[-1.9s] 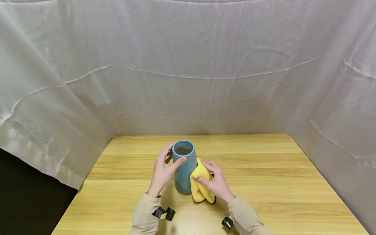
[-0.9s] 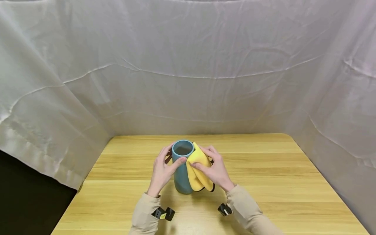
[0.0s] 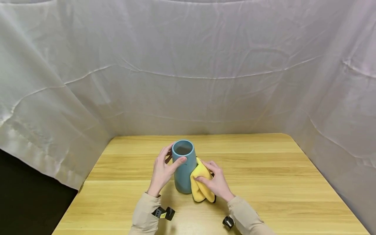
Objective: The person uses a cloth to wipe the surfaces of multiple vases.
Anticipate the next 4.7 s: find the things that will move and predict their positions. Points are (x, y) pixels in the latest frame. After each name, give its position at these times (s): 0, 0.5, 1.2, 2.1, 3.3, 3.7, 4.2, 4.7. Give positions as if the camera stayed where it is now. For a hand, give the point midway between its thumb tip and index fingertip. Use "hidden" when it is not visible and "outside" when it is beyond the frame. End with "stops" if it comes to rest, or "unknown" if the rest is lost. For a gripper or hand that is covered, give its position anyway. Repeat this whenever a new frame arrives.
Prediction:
yellow cloth with dark trim: (202, 181) (201, 177) (199, 168) (202, 182) (201, 173) (202, 180) (201, 175) (199, 166)
right hand: (198, 169) (197, 164) (196, 156) (198, 169) (196, 161) (197, 168) (197, 162) (196, 154)

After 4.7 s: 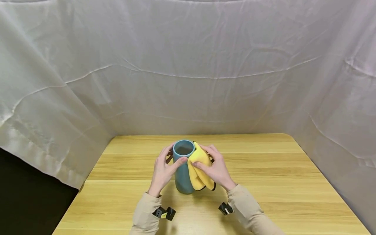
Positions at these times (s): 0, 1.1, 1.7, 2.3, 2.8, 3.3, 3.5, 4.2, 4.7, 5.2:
yellow cloth with dark trim: (200, 166) (202, 179) (200, 166) (202, 179) (203, 180) (200, 166) (200, 166) (203, 179) (202, 175) (200, 165)
right hand: (196, 154) (198, 166) (196, 154) (198, 167) (198, 167) (196, 154) (196, 154) (198, 168) (197, 163) (196, 153)

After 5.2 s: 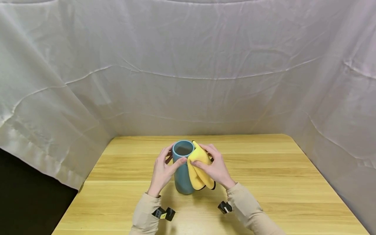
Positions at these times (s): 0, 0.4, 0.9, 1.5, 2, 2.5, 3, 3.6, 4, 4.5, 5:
yellow cloth with dark trim: (200, 166) (201, 172) (203, 181) (200, 169) (200, 167) (203, 182) (202, 181) (200, 166) (201, 174) (202, 182) (201, 172)
right hand: (195, 153) (196, 160) (198, 169) (196, 157) (196, 155) (198, 170) (197, 169) (196, 154) (196, 162) (197, 170) (196, 160)

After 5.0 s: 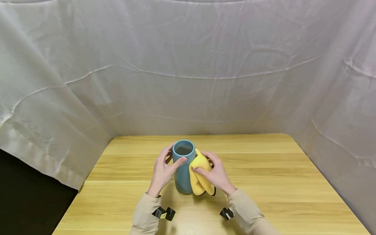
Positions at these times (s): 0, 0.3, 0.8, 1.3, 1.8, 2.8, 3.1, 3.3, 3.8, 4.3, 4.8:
yellow cloth with dark trim: (201, 172) (200, 166) (202, 175) (203, 181) (201, 171) (202, 180) (203, 181) (202, 181) (200, 167) (201, 172) (203, 181)
right hand: (196, 160) (195, 153) (197, 163) (197, 170) (196, 159) (197, 168) (197, 169) (197, 169) (195, 155) (196, 160) (197, 169)

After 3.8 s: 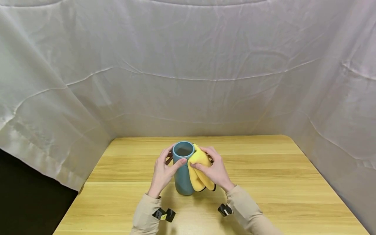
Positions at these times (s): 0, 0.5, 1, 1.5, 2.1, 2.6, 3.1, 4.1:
yellow cloth with dark trim: (200, 168) (201, 173) (203, 181) (201, 171) (200, 170) (202, 182) (202, 179) (202, 178)
right hand: (195, 156) (196, 161) (197, 170) (195, 159) (195, 158) (197, 170) (196, 166) (196, 166)

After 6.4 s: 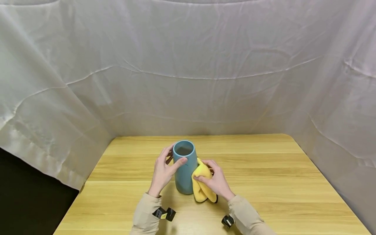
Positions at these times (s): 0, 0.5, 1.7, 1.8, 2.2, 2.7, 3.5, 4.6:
yellow cloth with dark trim: (203, 181) (200, 166) (203, 181) (203, 180) (203, 181) (202, 181) (203, 181) (201, 167)
right hand: (198, 169) (195, 155) (197, 169) (197, 169) (198, 169) (197, 169) (198, 169) (195, 154)

